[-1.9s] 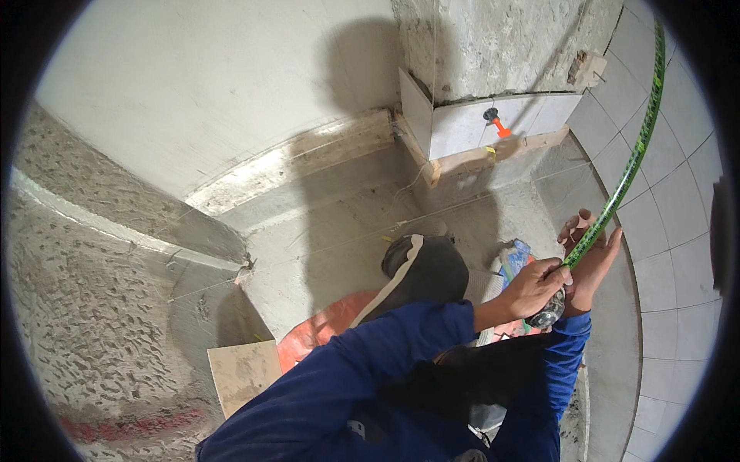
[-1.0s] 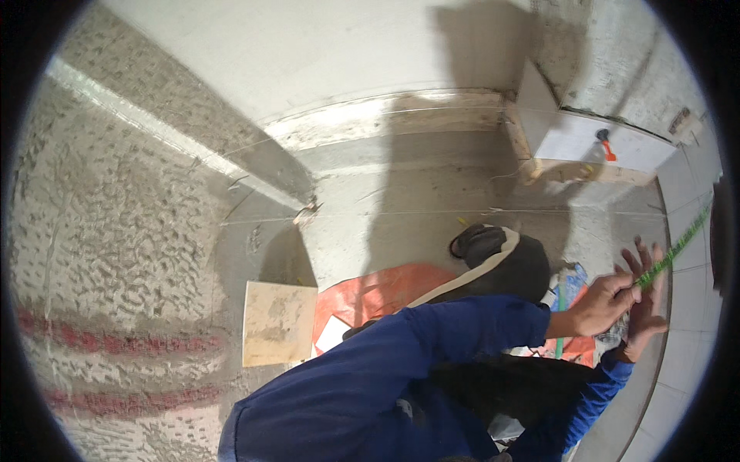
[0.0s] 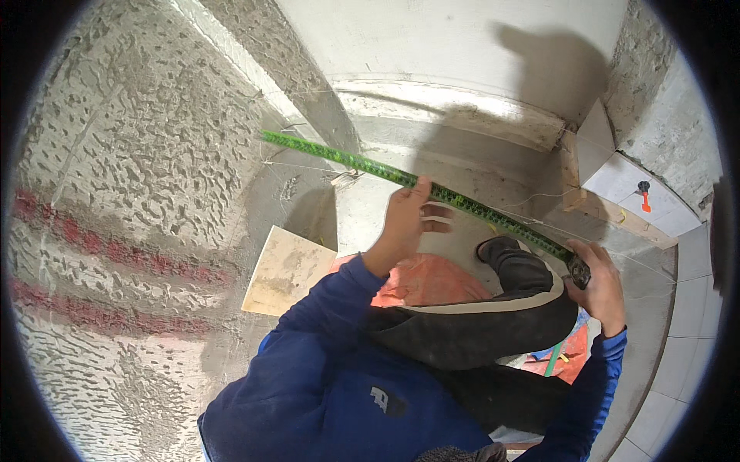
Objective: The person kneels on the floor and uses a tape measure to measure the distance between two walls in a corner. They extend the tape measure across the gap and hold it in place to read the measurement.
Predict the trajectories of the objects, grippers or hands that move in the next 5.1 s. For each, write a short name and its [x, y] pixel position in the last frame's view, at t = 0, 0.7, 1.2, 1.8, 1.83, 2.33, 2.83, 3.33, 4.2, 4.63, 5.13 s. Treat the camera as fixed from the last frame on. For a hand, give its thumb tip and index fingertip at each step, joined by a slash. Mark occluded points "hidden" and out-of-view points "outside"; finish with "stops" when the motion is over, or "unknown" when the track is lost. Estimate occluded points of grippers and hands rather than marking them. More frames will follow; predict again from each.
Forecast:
green tape measure: [578, 271] [628, 267] [628, 251] [651, 352] [650, 357] [617, 380] [601, 358] [595, 305] [597, 287] stops
left hand: [428, 176]/[442, 190] [391, 166]/[395, 174] [378, 132]/[388, 136] [391, 105]/[397, 109] [394, 104]/[399, 107] [402, 86]/[408, 87] [409, 77]/[416, 79] [412, 74]/[420, 78] [416, 73]/[420, 74] stops
right hand: [575, 281]/[574, 243] [627, 279]/[628, 253] [622, 266]/[627, 240] [640, 360]/[653, 344] [639, 364]/[651, 349] [606, 381]/[617, 372] [593, 355]/[605, 346] [601, 286]/[611, 282] [602, 266]/[611, 266] stops

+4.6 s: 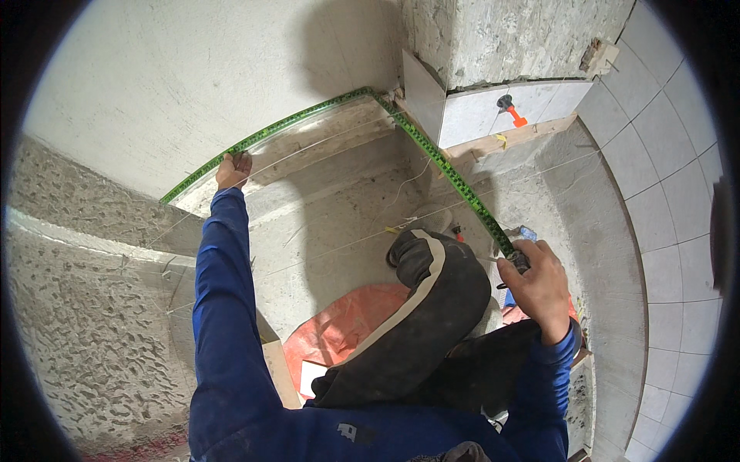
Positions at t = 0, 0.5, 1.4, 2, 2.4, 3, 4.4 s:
green tape measure: [519, 261] [521, 261] [525, 265] [526, 268] [527, 266] [567, 317] [587, 420]
left hand: [226, 155]/[230, 154] [227, 154]/[231, 152] [226, 154]/[232, 152] [224, 156]/[230, 154] [226, 157]/[231, 154] [222, 182]/[228, 179] [221, 255]/[228, 251]
right hand: [505, 263]/[520, 247] [508, 264]/[523, 248] [513, 268]/[526, 251] [514, 272]/[525, 256] [515, 270]/[526, 254] [557, 326]/[565, 306] [594, 384]/[605, 363]

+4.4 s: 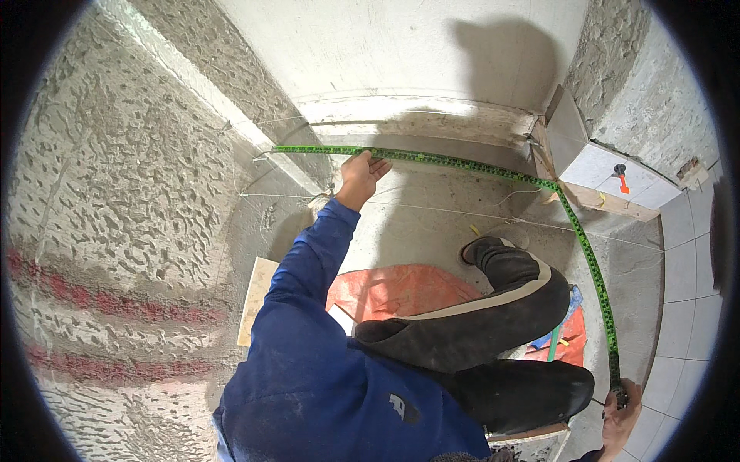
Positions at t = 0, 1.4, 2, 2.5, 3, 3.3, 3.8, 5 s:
green tape measure: [620, 396] [610, 406] [608, 401] [601, 408] [597, 404] [612, 385] [634, 358] [637, 343]
left hand: [367, 153]/[371, 154] [357, 178]/[361, 179] [328, 183]/[331, 182] [324, 186]/[326, 186] [324, 186]/[325, 186] [327, 185]/[328, 186] [338, 184]/[336, 190] [341, 183]/[343, 186]
right hand: [612, 395]/[623, 384] [608, 404]/[617, 392] [608, 398]/[615, 388] [604, 404]/[610, 392] [601, 402]/[607, 391] [606, 397]/[621, 380] [624, 375]/[635, 357] [632, 345]/[643, 329]

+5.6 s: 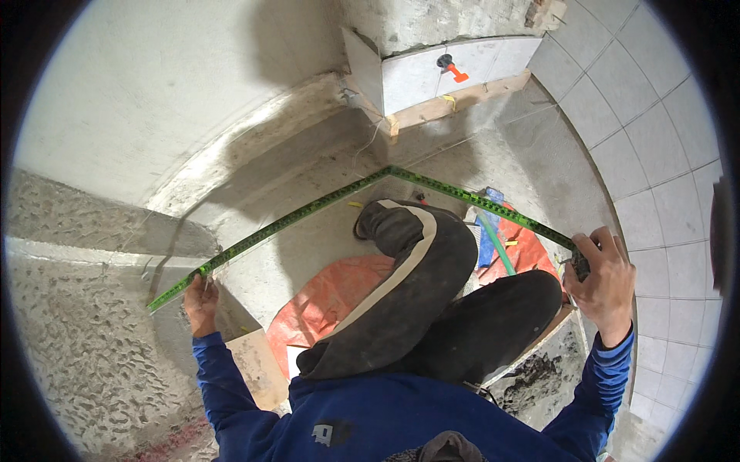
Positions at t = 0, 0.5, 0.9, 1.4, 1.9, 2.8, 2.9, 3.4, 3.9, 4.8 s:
green tape measure: [580, 262] [577, 348] [571, 378] [559, 408] [564, 410] [541, 345] [539, 338] [523, 324] [494, 283] [457, 211]
left hand: [197, 273]/[199, 273] [179, 273]/[182, 275] [180, 278]/[185, 281] [167, 281]/[174, 273] [179, 226]/[183, 223] [178, 184]/[183, 178] [178, 183]/[183, 176] [179, 181]/[185, 176] [186, 165]/[194, 162] [196, 153]/[201, 148]
right hand: [579, 271]/[585, 248] [584, 322]/[588, 298] [574, 349]/[577, 333] [571, 363]/[575, 344] [572, 366]/[580, 344] [525, 346]/[545, 316] [526, 339]/[545, 309] [512, 338]/[526, 309] [481, 293]/[496, 263] [434, 214]/[451, 190]

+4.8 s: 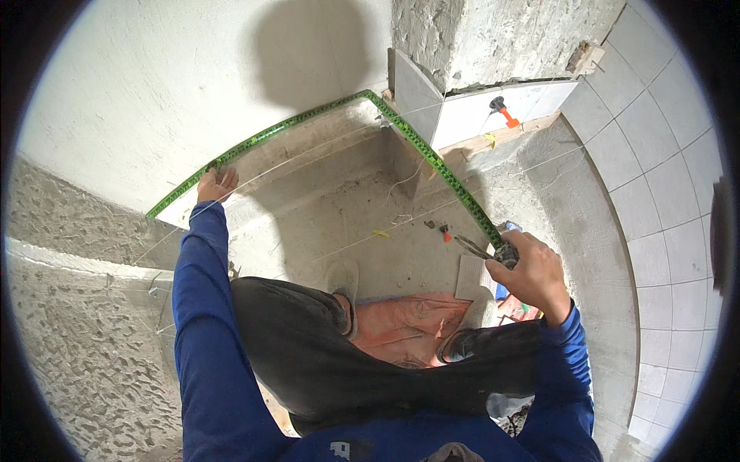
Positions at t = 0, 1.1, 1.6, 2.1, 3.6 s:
left hand: [210, 173]/[215, 167] [212, 165]/[213, 163] [211, 166]/[214, 166] [207, 168]/[210, 165] [213, 158]/[215, 158]

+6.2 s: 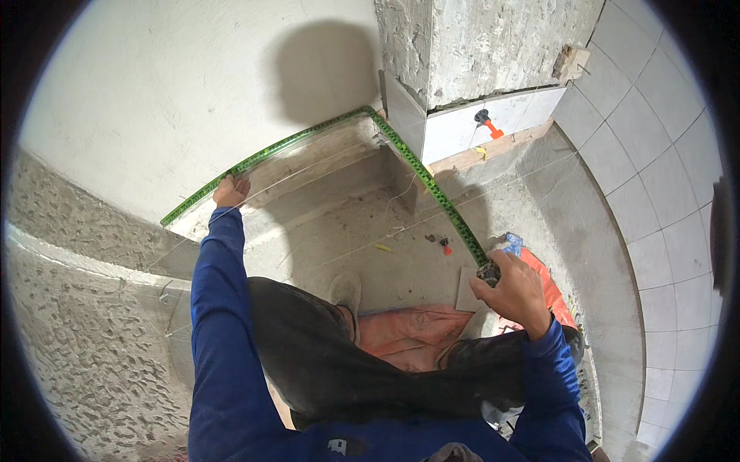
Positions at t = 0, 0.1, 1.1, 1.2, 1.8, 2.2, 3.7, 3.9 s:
green tape measure: [489, 273] [489, 272] [484, 277] [492, 284] [488, 286] [484, 269] [457, 254] [458, 250]
left hand: [228, 176]/[230, 173] [228, 176]/[230, 174] [242, 185]/[240, 182] [242, 187]/[237, 186] [216, 189]/[220, 187] [230, 180]/[230, 176] [221, 184]/[227, 181] [224, 181]/[227, 179]
right hand: [476, 283]/[492, 256] [477, 284]/[493, 256] [471, 289]/[486, 264] [467, 301]/[482, 273] [471, 298]/[485, 274] [470, 279]/[485, 254] [461, 268]/[475, 233] [460, 263]/[475, 230]

